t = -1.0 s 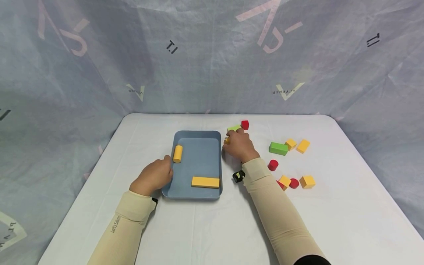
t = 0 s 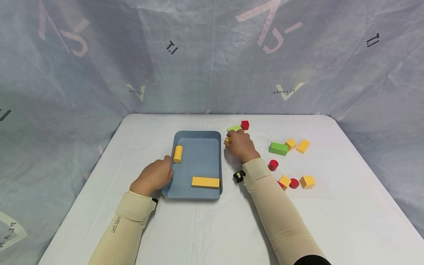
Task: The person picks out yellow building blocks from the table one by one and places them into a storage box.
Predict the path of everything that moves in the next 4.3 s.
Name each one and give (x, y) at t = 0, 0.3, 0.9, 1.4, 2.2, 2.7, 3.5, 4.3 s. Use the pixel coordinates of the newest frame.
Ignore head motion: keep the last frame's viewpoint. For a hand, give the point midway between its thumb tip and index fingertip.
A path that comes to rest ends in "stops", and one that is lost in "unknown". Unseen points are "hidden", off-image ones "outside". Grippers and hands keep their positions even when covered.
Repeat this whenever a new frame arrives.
yellow cylinder block: (228, 140) (228, 139) (227, 135) (226, 133) (224, 132) (221, 132) (213, 134) (207, 137)
right hand: (227, 141) (227, 140) (227, 135) (225, 133) (222, 132) (219, 132) (213, 133) (206, 136)

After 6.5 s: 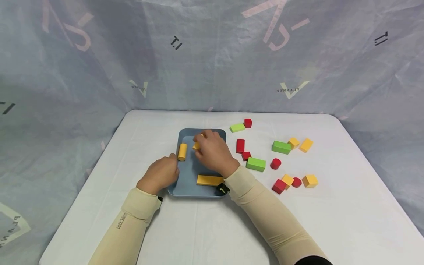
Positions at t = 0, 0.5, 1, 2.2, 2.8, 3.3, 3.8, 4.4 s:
yellow cylinder block: (197, 146) (196, 151) (195, 152) stops
right hand: (196, 146) (195, 150) (195, 152) (195, 153) stops

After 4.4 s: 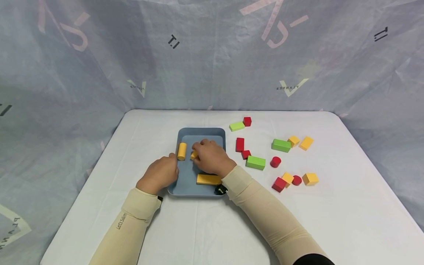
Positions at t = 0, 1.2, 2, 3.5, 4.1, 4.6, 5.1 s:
right hand: (195, 155) (198, 146) (206, 140) (264, 135) (281, 132) (291, 133) (294, 136)

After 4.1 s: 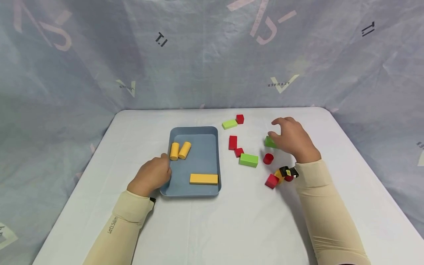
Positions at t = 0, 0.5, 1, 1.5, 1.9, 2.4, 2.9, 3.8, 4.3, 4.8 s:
small yellow cube block: (285, 137) (285, 137) (285, 137) (285, 137) (285, 136) (286, 136) (286, 137) (286, 134) (282, 130) (270, 128)
right hand: (272, 129) (282, 129) (285, 133) (285, 136) (285, 137) (285, 138) (286, 138) (286, 135) (280, 130) (269, 128)

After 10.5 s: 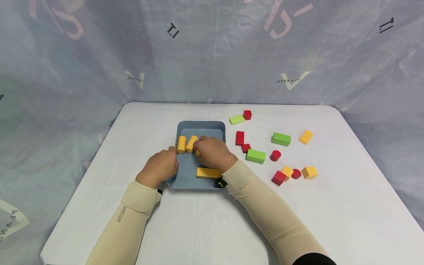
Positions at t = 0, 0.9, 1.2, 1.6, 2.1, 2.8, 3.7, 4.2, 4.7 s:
right hand: (197, 154) (198, 153) (203, 151) (209, 145) (218, 145) (235, 140) (271, 127) (286, 129) (296, 131)

